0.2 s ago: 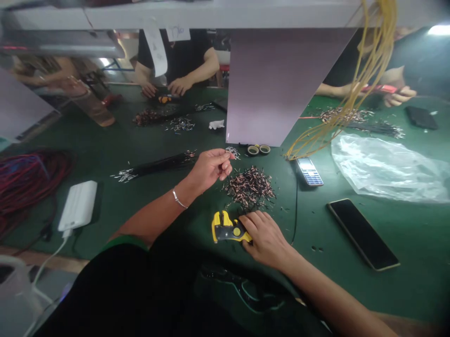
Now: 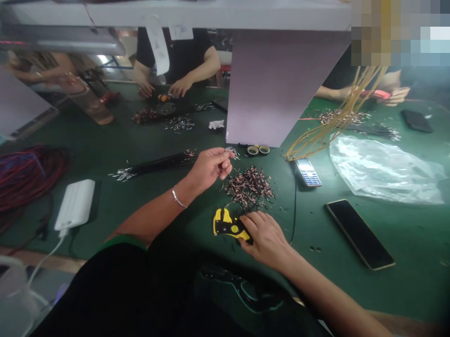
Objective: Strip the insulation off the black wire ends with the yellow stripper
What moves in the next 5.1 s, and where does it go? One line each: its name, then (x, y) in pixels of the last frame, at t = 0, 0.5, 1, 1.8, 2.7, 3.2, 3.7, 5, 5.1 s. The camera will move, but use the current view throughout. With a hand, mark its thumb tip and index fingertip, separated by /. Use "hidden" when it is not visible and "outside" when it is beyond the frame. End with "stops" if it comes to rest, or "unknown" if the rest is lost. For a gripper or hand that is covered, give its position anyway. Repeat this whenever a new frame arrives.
yellow and black wire stripper: (234, 228) (238, 232) (238, 232) (238, 232) (238, 232) (236, 232) (243, 226) (268, 194) (269, 195)
thin black wire: (229, 154) (232, 175) (235, 175) (234, 174) (252, 186) (232, 168) (229, 165) (242, 176) (243, 178)
left hand: (232, 153)/(233, 157) (236, 156)/(237, 160) (240, 162)/(240, 167) (232, 156)/(233, 160) (252, 191)/(249, 192) (242, 179)/(239, 179) (240, 176)/(236, 175) (247, 185)/(242, 188) (247, 188)/(244, 190)
right hand: (243, 236)/(238, 221) (239, 199)/(235, 200) (239, 198)/(237, 201) (246, 197)/(243, 196) (255, 187)/(252, 182) (245, 243)/(242, 226) (255, 239)/(248, 223) (277, 212)/(264, 191) (276, 213)/(263, 193)

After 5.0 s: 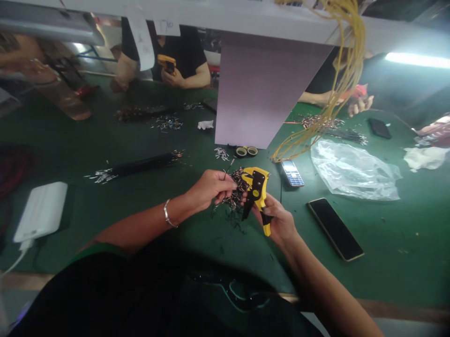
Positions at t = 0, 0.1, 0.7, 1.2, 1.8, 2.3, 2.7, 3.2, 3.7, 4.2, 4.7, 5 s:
yellow and black wire stripper: (257, 196) (257, 196) (251, 200) (250, 200) (248, 201) (246, 202) (246, 200) (244, 196) (245, 195) (244, 192) (253, 192) (262, 191)
thin black wire: (231, 178) (232, 180) (234, 188) (233, 187) (233, 188) (233, 189) (231, 188) (229, 186) (231, 184) (230, 181) (225, 166) (229, 169)
left hand: (236, 187)/(232, 189) (236, 190)/(234, 191) (239, 195)/(234, 197) (239, 195)/(234, 195) (240, 199)/(236, 200) (242, 199)/(236, 198) (241, 199)/(235, 196) (239, 196)/(233, 194) (239, 194)/(231, 191) (237, 186)/(227, 186) (229, 167)/(231, 171) (232, 167)/(237, 174)
right hand: (264, 212)/(252, 192) (264, 214)/(252, 194) (255, 225)/(245, 201) (255, 225)/(244, 204) (253, 224)/(243, 210) (240, 215)/(241, 208) (239, 211)/(241, 206) (237, 207)/(240, 204) (235, 204)/(239, 201) (237, 200)/(242, 198) (244, 205)/(246, 194) (250, 207)/(249, 189)

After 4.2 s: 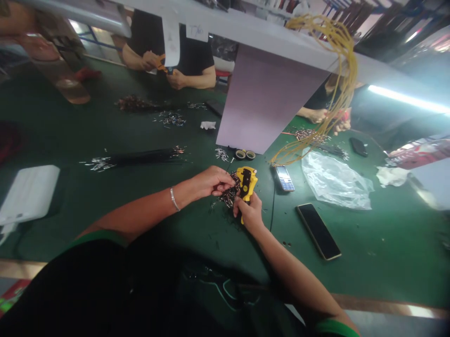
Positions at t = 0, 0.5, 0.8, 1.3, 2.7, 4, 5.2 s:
yellow and black wire stripper: (245, 190) (254, 191) (263, 189) (260, 192) (262, 190) (264, 190) (257, 192)
thin black wire: (233, 180) (229, 165) (233, 168) (234, 173) (236, 170) (230, 171) (232, 175)
left hand: (239, 185)/(230, 184) (233, 166)/(234, 170) (235, 166)/(239, 173) (241, 172)/(244, 178) (240, 171)/(237, 177) (230, 173)/(231, 181) (231, 177)/(233, 181)
right hand: (236, 198)/(241, 197) (244, 203)/(246, 193) (250, 204)/(250, 188) (244, 206)/(246, 194) (248, 199)/(252, 191) (251, 198)/(253, 192) (245, 202)/(245, 192)

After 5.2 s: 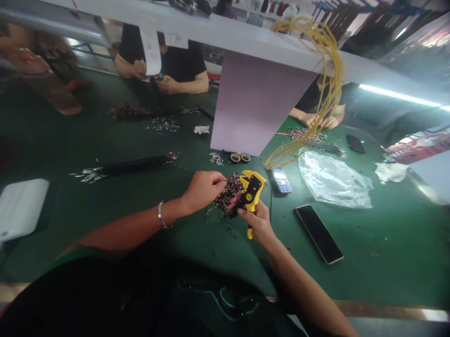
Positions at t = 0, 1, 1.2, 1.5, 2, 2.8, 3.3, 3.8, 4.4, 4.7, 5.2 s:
yellow and black wire stripper: (250, 198) (248, 199) (247, 200) (246, 200) (242, 199) (238, 198) (238, 200) (238, 200) (237, 196) (246, 197) (250, 196)
thin black wire: (224, 181) (229, 193) (231, 197) (232, 197) (230, 198) (228, 198) (229, 198) (229, 199) (226, 194) (229, 187) (223, 179)
left hand: (223, 183)/(226, 187) (227, 194)/(225, 202) (228, 196)/(225, 206) (230, 198)/(226, 207) (233, 198)/(234, 206) (230, 201)/(234, 209) (230, 202)/(235, 208) (231, 201)/(232, 209) (231, 195)/(228, 203) (227, 189)/(227, 194) (224, 182)/(225, 183)
right hand: (238, 209)/(238, 198) (236, 209)/(235, 201) (236, 210)/(234, 202) (235, 213)/(236, 203) (239, 214)/(237, 200) (237, 214)/(238, 200) (238, 213)/(237, 206) (237, 214)/(236, 207) (236, 209)/(238, 208) (238, 208)/(238, 204) (242, 208)/(241, 198)

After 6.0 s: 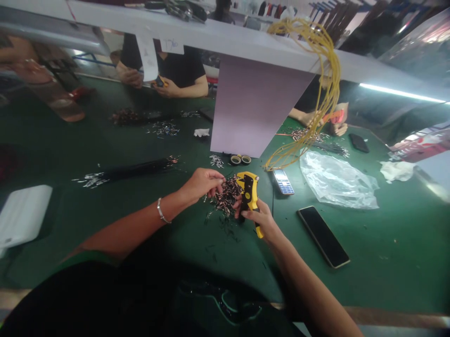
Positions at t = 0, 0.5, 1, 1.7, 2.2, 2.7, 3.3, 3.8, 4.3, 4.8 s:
yellow and black wire stripper: (249, 198) (248, 197) (249, 198) (251, 200) (254, 199) (254, 199) (250, 201) (248, 204) stops
right hand: (242, 212)/(240, 199) (241, 216)/(237, 198) (244, 218)/(238, 196) (249, 223)/(236, 200) (253, 222)/(239, 199) (252, 221)/(239, 198) (248, 225)/(236, 201) (243, 227)/(233, 204) stops

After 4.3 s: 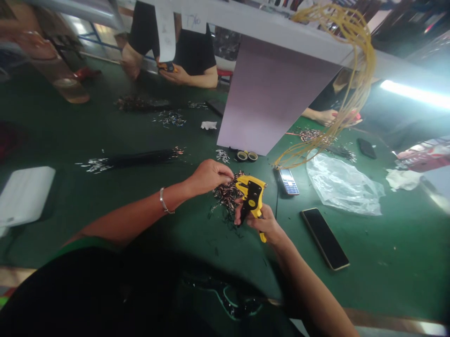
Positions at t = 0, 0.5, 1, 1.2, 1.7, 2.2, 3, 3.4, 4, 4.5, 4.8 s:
yellow and black wire stripper: (252, 203) (253, 202) (257, 202) (256, 202) (272, 194) (254, 186) (243, 166) (234, 177) (233, 191) (235, 194) (234, 194)
thin black wire: (231, 177) (231, 175) (243, 189) (244, 191) hidden hidden (263, 193) (267, 196) (263, 194) stops
left hand: (230, 179)/(233, 182) (230, 179)/(233, 180) (243, 192)/(244, 191) (246, 195)/(245, 199) (252, 231)/(257, 192) (242, 227)/(260, 191) (232, 201)/(255, 183) (221, 200)/(239, 194) (218, 218)/(238, 211) (220, 220)/(239, 214) (220, 222)/(237, 215)
right hand: (246, 224)/(238, 203) (247, 223)/(239, 202) (248, 224)/(241, 201) (245, 224)/(239, 204) (257, 202)/(255, 188) (244, 204)/(247, 185) (263, 204)/(263, 192) (270, 199)/(264, 197) (267, 198)/(261, 197) stops

